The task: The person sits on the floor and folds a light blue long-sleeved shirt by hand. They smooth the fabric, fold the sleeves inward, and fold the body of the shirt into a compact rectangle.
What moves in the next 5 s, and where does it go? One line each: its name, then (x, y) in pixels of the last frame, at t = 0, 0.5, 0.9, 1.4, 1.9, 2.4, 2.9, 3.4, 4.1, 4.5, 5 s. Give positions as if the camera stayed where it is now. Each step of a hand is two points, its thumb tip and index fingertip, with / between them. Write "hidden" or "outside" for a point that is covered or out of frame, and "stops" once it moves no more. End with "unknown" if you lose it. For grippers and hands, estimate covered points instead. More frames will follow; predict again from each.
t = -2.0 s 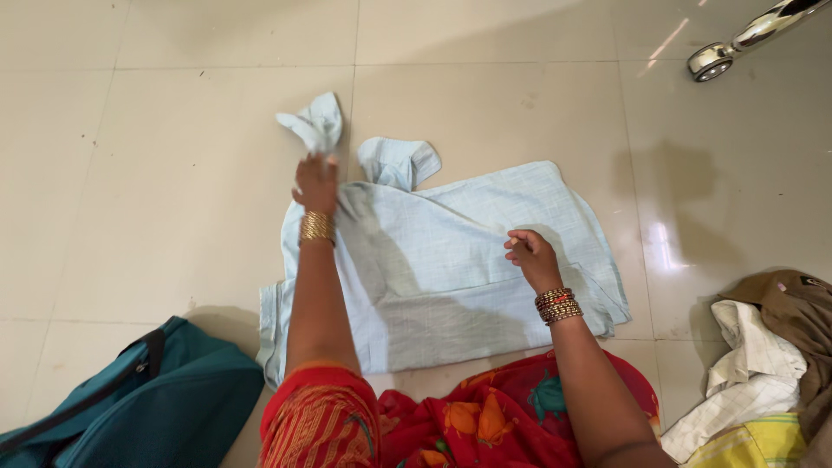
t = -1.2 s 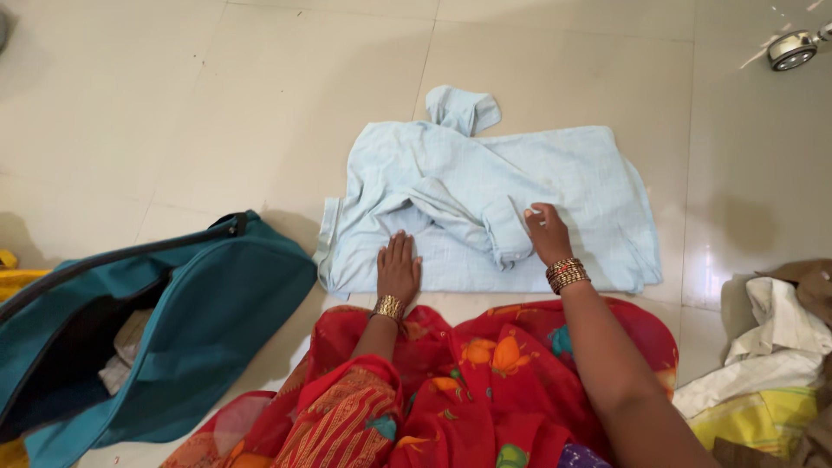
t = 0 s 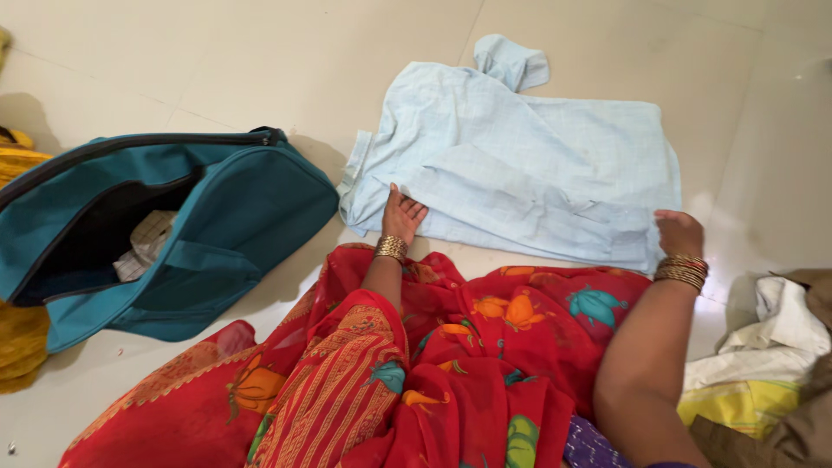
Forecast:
left hand: (390, 184)/(407, 191) (390, 183)/(398, 188) (392, 176)/(400, 183) (394, 191)/(393, 197) (377, 188)/(373, 189) (370, 186)/(365, 187) (378, 196)/(363, 193) (376, 203)/(370, 183) (378, 215)/(359, 206) (381, 193)/(376, 188) (398, 185)/(393, 190)
right hand: (656, 213)/(651, 208) (625, 233)/(641, 234) (608, 226)/(625, 240) (638, 221)/(657, 220) (643, 221)/(656, 217) (637, 228)/(661, 225) (637, 228)/(668, 228) (643, 231)/(667, 218) (655, 235)/(672, 227) (566, 207)/(577, 185) (507, 217)/(522, 182)

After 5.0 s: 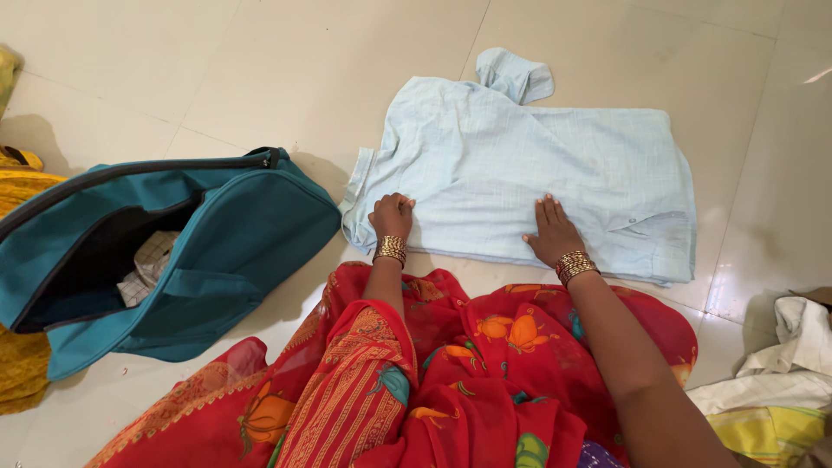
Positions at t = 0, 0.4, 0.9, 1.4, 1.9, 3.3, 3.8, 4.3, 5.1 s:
light blue long-sleeved shirt: (520, 182) (525, 172) (552, 159) (552, 159) (552, 159) (552, 159) (552, 159) (552, 159) (543, 156)
left hand: (412, 202)/(407, 207) (428, 198)/(431, 193) (487, 213)/(490, 187) (483, 212)/(485, 185) (482, 211)/(481, 184) (476, 218)/(475, 190) (475, 226)/(475, 196) stops
right hand: (524, 235)/(540, 199) (523, 230)/(539, 195) (496, 223)/(509, 192) (577, 206)/(611, 193) (655, 213)/(692, 215) (648, 213)/(649, 205) (614, 231)/(619, 237) (634, 193)/(639, 193) (651, 134)/(655, 137)

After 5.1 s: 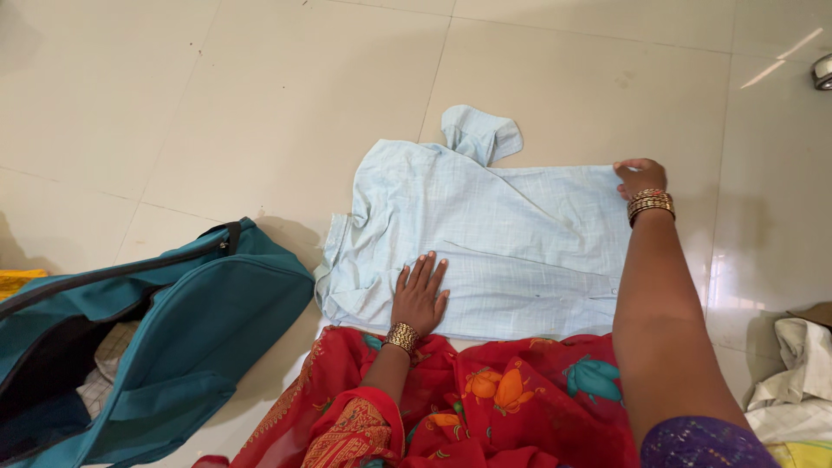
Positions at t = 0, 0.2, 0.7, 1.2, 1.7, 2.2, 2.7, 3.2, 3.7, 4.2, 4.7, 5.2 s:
light blue long-sleeved shirt: (487, 247) (488, 249) (489, 372) (509, 275) (518, 241) (509, 247) (487, 262) (480, 258) (493, 238) (499, 241) (496, 307) (478, 306)
left hand: (446, 291)/(443, 260) (446, 291)/(442, 259) (444, 290)/(441, 257) (428, 189)/(425, 182) (490, 159)/(483, 163) (292, 70)/(276, 55) (256, 166)/(227, 158) (397, 206)/(400, 195) (411, 162)/(403, 156) (388, 173)/(390, 166) (400, 303)/(373, 302) (389, 206)/(373, 211)
right hand: (618, 164)/(623, 165) (633, 160)/(635, 161) (672, 239)/(675, 226) (655, 213)/(659, 209) (639, 208)/(641, 204) (671, 202)/(677, 193) (660, 205)/(669, 194) (656, 198)/(672, 184) (665, 163)/(662, 157) (680, 186)/(681, 180) (670, 314)/(661, 304) (660, 241)/(668, 248)

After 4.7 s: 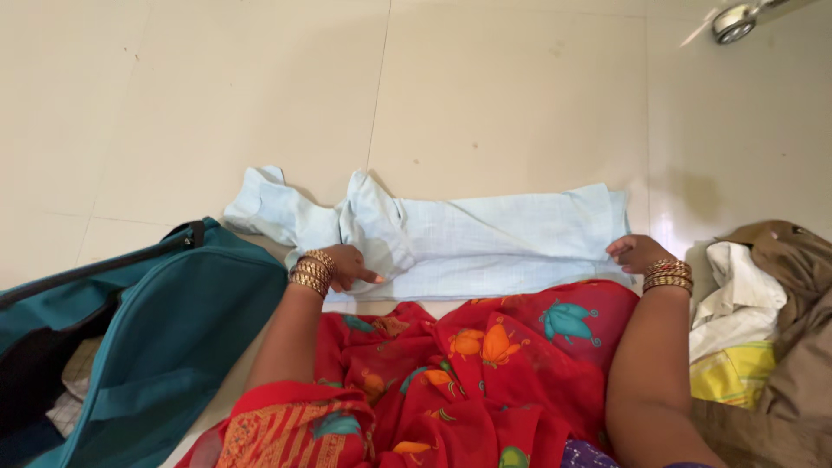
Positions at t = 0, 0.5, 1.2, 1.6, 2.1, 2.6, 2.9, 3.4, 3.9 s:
light blue long-sleeved shirt: (465, 243) (453, 246) (452, 244) (454, 241) (450, 236) (452, 235) (459, 236) (455, 239) (457, 245)
left hand: (376, 279)/(349, 283) (353, 190)/(338, 198) (327, 180)/(320, 184) (312, 187)/(307, 194) (342, 198)/(322, 186) (384, 236)/(382, 231) (386, 235)/(382, 229) (392, 263)/(377, 270) (311, 236)/(288, 255)
right hand: (616, 256)/(607, 249) (599, 194)/(607, 199) (609, 192)/(612, 208) (606, 186)/(613, 199) (602, 171)/(608, 172) (571, 190)/(567, 180) (609, 186)/(610, 173) (600, 225)/(600, 221) (578, 219)/(581, 220)

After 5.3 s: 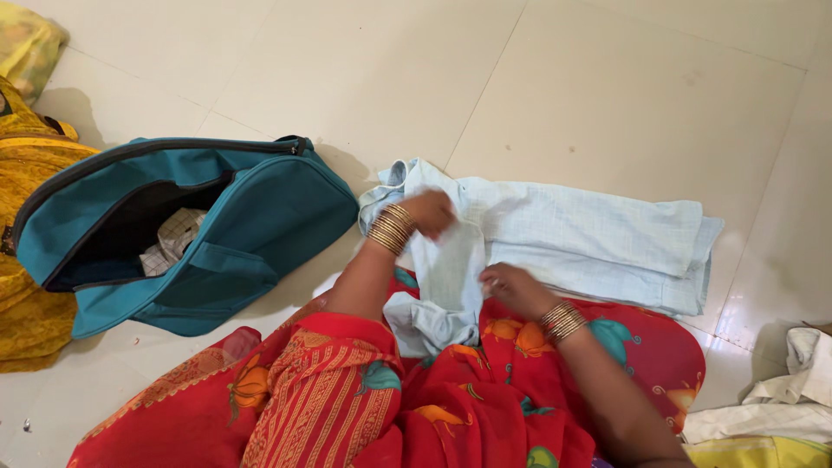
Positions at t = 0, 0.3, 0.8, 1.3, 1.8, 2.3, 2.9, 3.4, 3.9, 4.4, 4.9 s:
light blue long-sleeved shirt: (536, 241) (548, 238) (536, 236) (542, 238) (524, 235) (520, 234) (525, 230) (524, 226) (533, 229) (527, 221) (530, 217)
left hand: (446, 224)/(438, 230) (412, 189)/(401, 178) (361, 156)/(360, 155) (374, 160)/(373, 149) (411, 160)/(390, 165) (397, 151)/(386, 159) (400, 149)/(391, 149) (404, 149)/(400, 139) (388, 151)/(387, 135) (415, 168)/(396, 155) (402, 174)/(399, 156)
right hand: (488, 289)/(482, 280) (435, 314)/(427, 282) (441, 303)/(435, 274) (502, 245)/(504, 227) (721, 227)/(723, 224) (682, 226)/(690, 233) (693, 223)/(702, 227) (680, 221)/(681, 213) (684, 222)/(717, 203) (553, 216)/(571, 190) (541, 213)/(557, 186)

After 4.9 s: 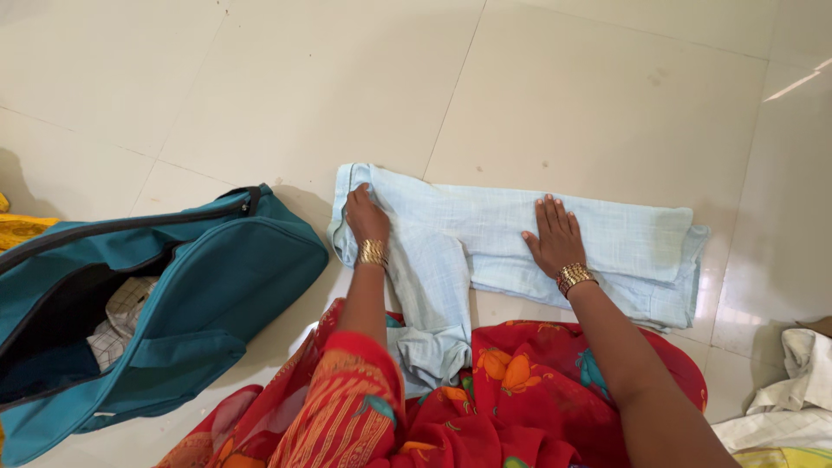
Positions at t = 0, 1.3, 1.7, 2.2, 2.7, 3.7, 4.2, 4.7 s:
left hand: (373, 204)/(368, 186) (427, 211)/(398, 180) (423, 210)/(395, 182) (412, 211)/(390, 183) (378, 201)/(385, 197) (563, 324)/(562, 316) (475, 271)/(470, 269) (459, 264)/(459, 262)
right hand: (525, 232)/(540, 202) (616, 225)/(653, 213) (610, 218)/(643, 199) (631, 223)/(666, 209) (571, 215)/(575, 201) (645, 245)/(654, 245) (702, 248)/(715, 234) (650, 241)/(688, 241)

